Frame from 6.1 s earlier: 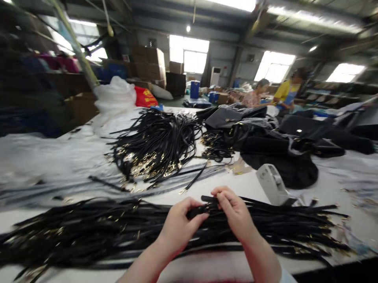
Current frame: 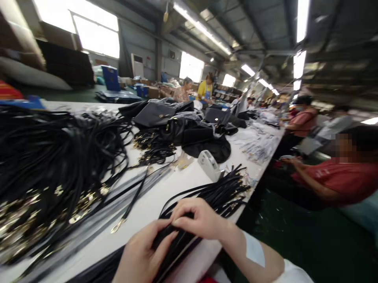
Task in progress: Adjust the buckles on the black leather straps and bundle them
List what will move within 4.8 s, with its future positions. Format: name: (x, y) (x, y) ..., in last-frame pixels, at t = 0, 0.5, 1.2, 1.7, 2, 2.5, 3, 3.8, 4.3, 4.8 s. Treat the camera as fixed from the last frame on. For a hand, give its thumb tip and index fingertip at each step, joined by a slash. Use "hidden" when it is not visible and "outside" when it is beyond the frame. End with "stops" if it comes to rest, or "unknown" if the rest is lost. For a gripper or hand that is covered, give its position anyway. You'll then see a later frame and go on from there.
black leather strap with gold buckle: (171, 226) (171, 229) (167, 228) (170, 230) (169, 235) (151, 240) (166, 226) (164, 232) (170, 232) (168, 231)
left hand: (174, 234)/(176, 230) (178, 233)/(174, 228) (158, 233)/(155, 242) (177, 235)/(169, 246) (168, 237)/(154, 262) (123, 245)/(105, 278) (166, 250)/(170, 233) (155, 251)/(154, 243) (170, 247)/(175, 227) (167, 246)/(167, 232)
right hand: (172, 226)/(174, 233) (173, 223)/(175, 230) (172, 229)/(163, 225) (175, 231)/(162, 234) (165, 240)/(159, 243) (167, 237)/(165, 235) (184, 219)/(180, 212) (169, 229)/(177, 244) (167, 236)/(186, 248) (170, 236)/(182, 247)

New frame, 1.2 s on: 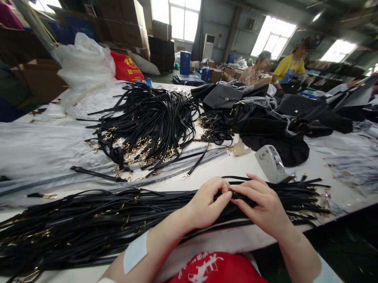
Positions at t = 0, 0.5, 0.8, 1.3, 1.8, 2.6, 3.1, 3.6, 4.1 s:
black leather strap with gold buckle: (233, 193) (229, 197) (232, 200) (223, 194) (231, 192) (227, 195) (232, 198) stops
left hand: (229, 192)/(225, 198) (239, 204)/(226, 208) (232, 200)/(220, 210) (210, 186)/(200, 197) (233, 208)/(235, 199) (223, 203)/(220, 198) (235, 208)/(238, 197) (234, 206)/(233, 197) (234, 208)/(232, 196)
right hand: (235, 197)/(229, 190) (235, 200)/(225, 196) (227, 201)/(223, 201) (233, 199)/(232, 197) (252, 194)/(248, 187) (235, 195)/(235, 210) (232, 198)/(244, 217) (236, 200)/(241, 215) (236, 200)/(238, 213)

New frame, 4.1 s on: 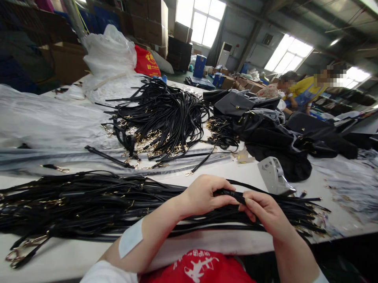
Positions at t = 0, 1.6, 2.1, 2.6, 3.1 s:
black leather strap with gold buckle: (237, 196) (233, 207) (190, 187) (183, 190) (207, 189)
left hand: (240, 206)/(238, 196) (245, 218)/(240, 207) (162, 167)/(161, 176) (190, 166)/(189, 169) (201, 185)/(200, 187)

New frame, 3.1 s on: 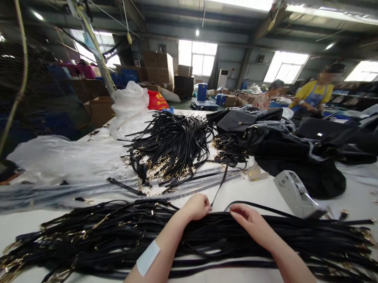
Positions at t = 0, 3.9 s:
short black buckle strap piece: (125, 187) (163, 181)
left hand: (210, 210)/(209, 212) (179, 176)/(180, 173)

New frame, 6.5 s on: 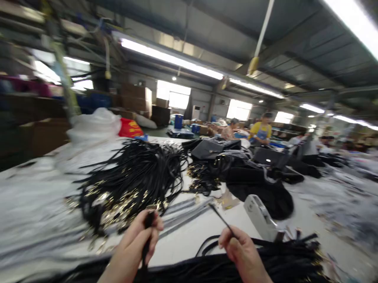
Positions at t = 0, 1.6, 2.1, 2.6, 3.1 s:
short black buckle strap piece: (147, 236) hidden hidden (192, 244) (187, 244)
black tapered strap piece with gold clasp: (224, 222) hidden hidden (212, 242) (223, 232)

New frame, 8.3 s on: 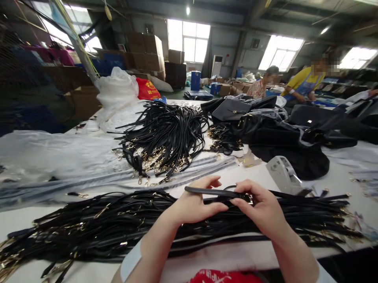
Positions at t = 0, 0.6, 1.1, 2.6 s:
short black buckle strap piece: (214, 200) (191, 187) (215, 196) (221, 200)
black tapered strap piece with gold clasp: (221, 193) (234, 188) (231, 203) (232, 199)
left hand: (224, 203)/(222, 183) (200, 192)/(200, 190) (223, 205)/(223, 198) (233, 209)/(233, 203)
right hand: (232, 197)/(236, 196) (250, 190)/(250, 187) (231, 198)/(233, 212) (227, 198)/(238, 212)

